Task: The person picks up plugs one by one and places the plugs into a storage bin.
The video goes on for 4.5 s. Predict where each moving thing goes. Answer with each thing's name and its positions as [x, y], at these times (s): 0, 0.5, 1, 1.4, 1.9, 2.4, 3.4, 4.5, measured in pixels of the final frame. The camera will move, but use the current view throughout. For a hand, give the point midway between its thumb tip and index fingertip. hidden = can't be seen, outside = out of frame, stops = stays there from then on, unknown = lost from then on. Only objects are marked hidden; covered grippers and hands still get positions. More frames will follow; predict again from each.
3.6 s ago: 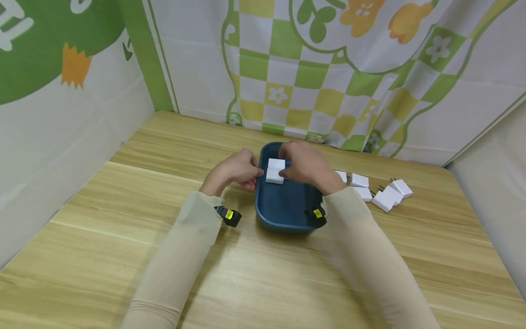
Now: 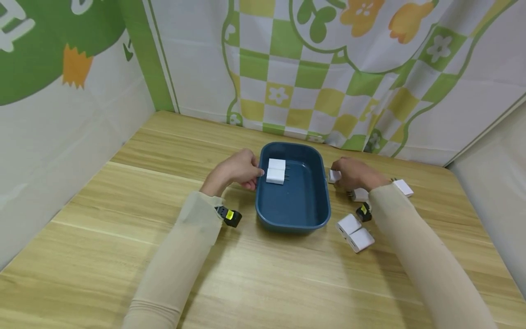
white plug adapter: [335, 175] [338, 170] [343, 161] [333, 158] [309, 163] [292, 171] [276, 177] [271, 185]
right hand: [326, 178] [326, 171] [330, 162] [319, 158] [296, 165] [279, 173] [266, 179] [265, 186]

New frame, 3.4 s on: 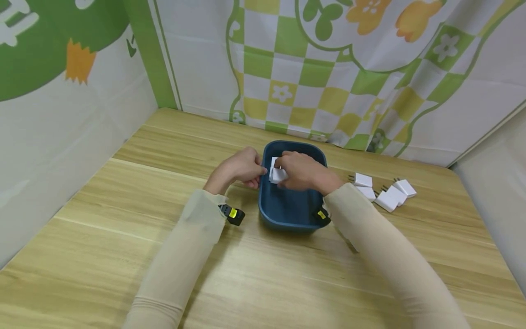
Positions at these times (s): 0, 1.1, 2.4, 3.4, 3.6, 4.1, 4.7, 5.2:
white plug adapter: [279, 175] [275, 184] stops
right hand: [269, 177] [267, 185] [267, 187] [269, 177] [275, 170] [291, 169] [315, 165] [328, 171]

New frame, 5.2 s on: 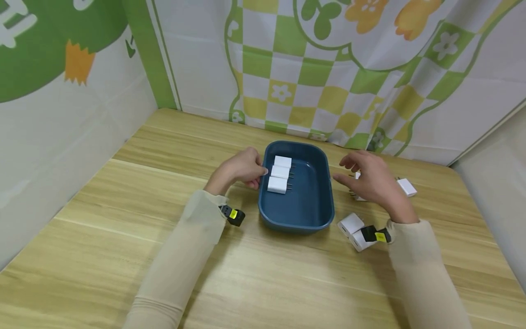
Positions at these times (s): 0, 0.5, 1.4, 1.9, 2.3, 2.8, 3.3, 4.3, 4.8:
white plug adapter: [351, 224] [351, 224] [351, 224] [351, 224] [351, 224] [351, 223] [346, 218] [352, 204] [354, 196]
right hand: [328, 170] [337, 173] [343, 189] [339, 206] [338, 214] [340, 218] [336, 220] [341, 205] [341, 197]

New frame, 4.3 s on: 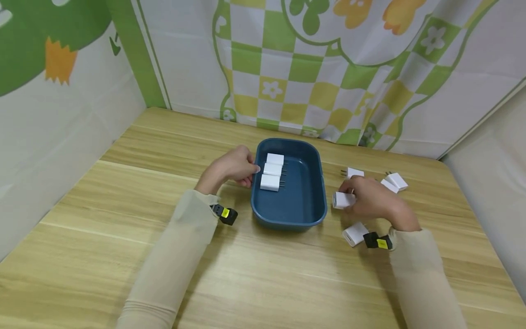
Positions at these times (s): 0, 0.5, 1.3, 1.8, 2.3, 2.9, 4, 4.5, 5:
white plug adapter: [344, 200] [346, 192] [344, 186] [331, 186] [320, 185] [294, 185] [270, 188] [268, 189] [265, 191]
right hand: [333, 201] [334, 194] [332, 186] [320, 187] [309, 187] [283, 187] [263, 190] [262, 190] [258, 192]

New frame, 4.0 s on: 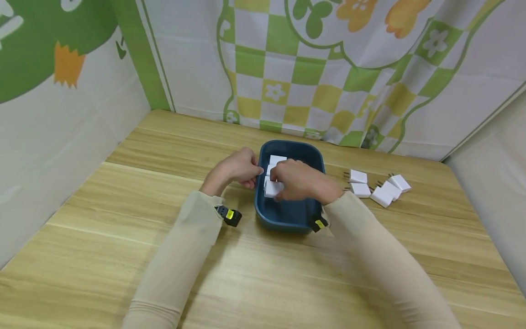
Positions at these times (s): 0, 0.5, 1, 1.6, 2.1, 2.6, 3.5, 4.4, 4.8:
right hand: [266, 191] [265, 192] [262, 193] [264, 194] [265, 195] [265, 196] [271, 191] [305, 190] [323, 196]

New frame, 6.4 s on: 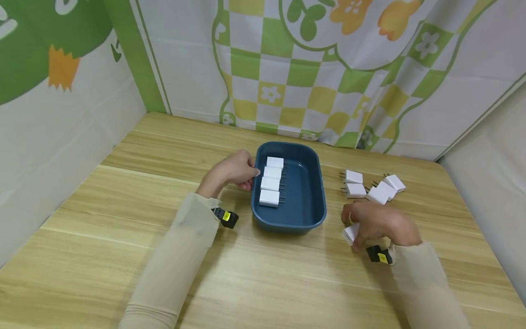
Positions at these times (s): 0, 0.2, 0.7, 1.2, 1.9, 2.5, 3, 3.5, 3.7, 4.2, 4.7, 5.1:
white plug adapter: [352, 234] [350, 229] [349, 222] [348, 220] [351, 212] [334, 192] [302, 187] [287, 189] [284, 189] [276, 197] [271, 196] [269, 201]
right hand: [341, 235] [339, 232] [336, 223] [335, 221] [336, 214] [319, 195] [289, 190] [273, 191] [271, 191] [265, 198] [261, 199] [259, 202]

